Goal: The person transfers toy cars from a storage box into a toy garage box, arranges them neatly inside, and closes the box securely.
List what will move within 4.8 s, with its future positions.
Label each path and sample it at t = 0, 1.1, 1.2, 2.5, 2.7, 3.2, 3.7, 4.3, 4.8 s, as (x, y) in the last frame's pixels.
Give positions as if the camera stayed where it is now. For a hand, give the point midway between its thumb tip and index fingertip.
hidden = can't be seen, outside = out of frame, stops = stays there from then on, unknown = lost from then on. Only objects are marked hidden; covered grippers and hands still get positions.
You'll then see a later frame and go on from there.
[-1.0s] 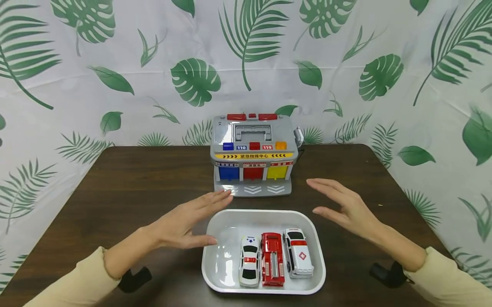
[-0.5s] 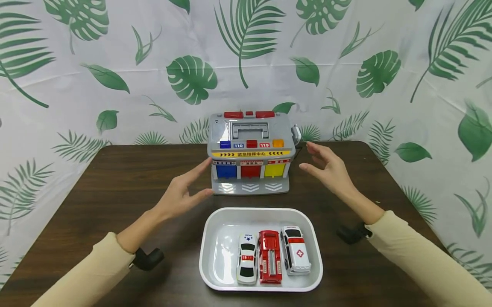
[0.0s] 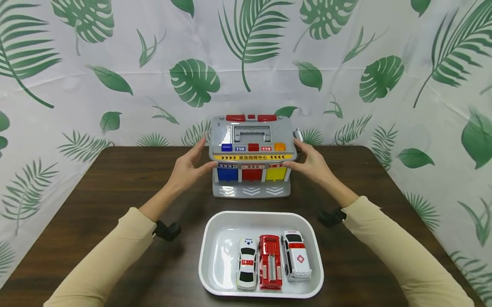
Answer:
white toy police car: (247, 263) (247, 263) (247, 263) (247, 263) (247, 263) (250, 265) (250, 266) (250, 259) (230, 219)
left hand: (213, 149) (226, 155) (225, 155) (245, 237) (252, 247) (252, 255) (254, 258) (254, 251) (233, 210)

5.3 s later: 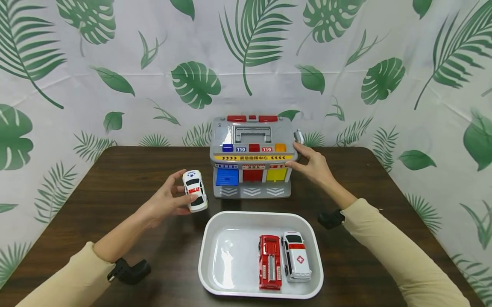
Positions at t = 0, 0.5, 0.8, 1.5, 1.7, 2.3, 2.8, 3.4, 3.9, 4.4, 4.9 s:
white toy police car: (195, 190) (205, 194) (213, 194) (225, 197) (227, 195) (229, 193) (232, 191) hidden hidden hidden hidden
left hand: (194, 183) (202, 188) (211, 189) (225, 188) (226, 186) (225, 187) (225, 187) (224, 183) (215, 180) (213, 168) (221, 171)

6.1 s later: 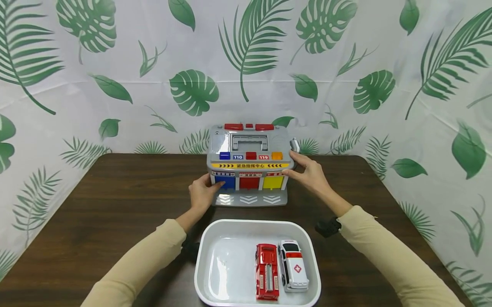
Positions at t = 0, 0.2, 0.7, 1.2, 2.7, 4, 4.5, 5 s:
left hand: (224, 179) (224, 179) (222, 180) (221, 179) (248, 164) (254, 165) stops

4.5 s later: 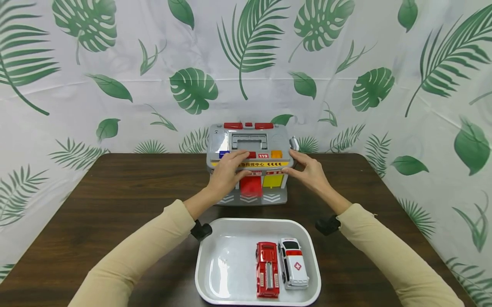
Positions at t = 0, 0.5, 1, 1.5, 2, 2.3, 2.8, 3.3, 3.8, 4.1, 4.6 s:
red toy fire truck: (268, 269) (268, 269) (268, 269) (268, 269) (268, 269) (268, 269) (267, 269) (267, 268) (265, 265) (260, 247) (229, 203)
left hand: (253, 163) (253, 163) (250, 164) (254, 214) (260, 246) (264, 254) (268, 258) (271, 259) (270, 254) (261, 233) (228, 192)

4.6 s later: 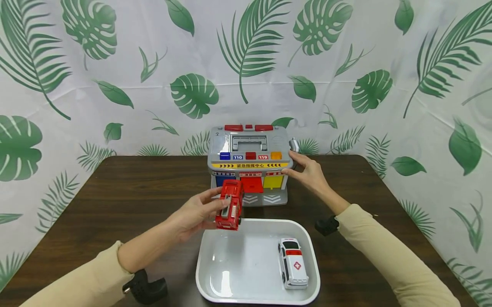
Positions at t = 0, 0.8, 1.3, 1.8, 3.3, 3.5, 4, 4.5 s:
red toy fire truck: (230, 205) (222, 195) (225, 196) (229, 199) (246, 204) (246, 202) (248, 201) (250, 198)
left hand: (229, 194) (221, 187) (223, 189) (231, 191) (245, 195) (244, 194) (244, 192) (249, 192)

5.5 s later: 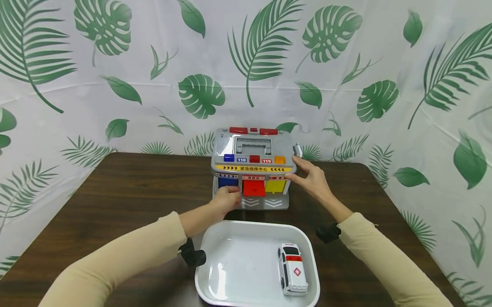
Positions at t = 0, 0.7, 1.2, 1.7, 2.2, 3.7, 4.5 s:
left hand: (243, 191) (237, 182) (231, 186) (230, 183) (231, 183) (225, 182) (266, 166)

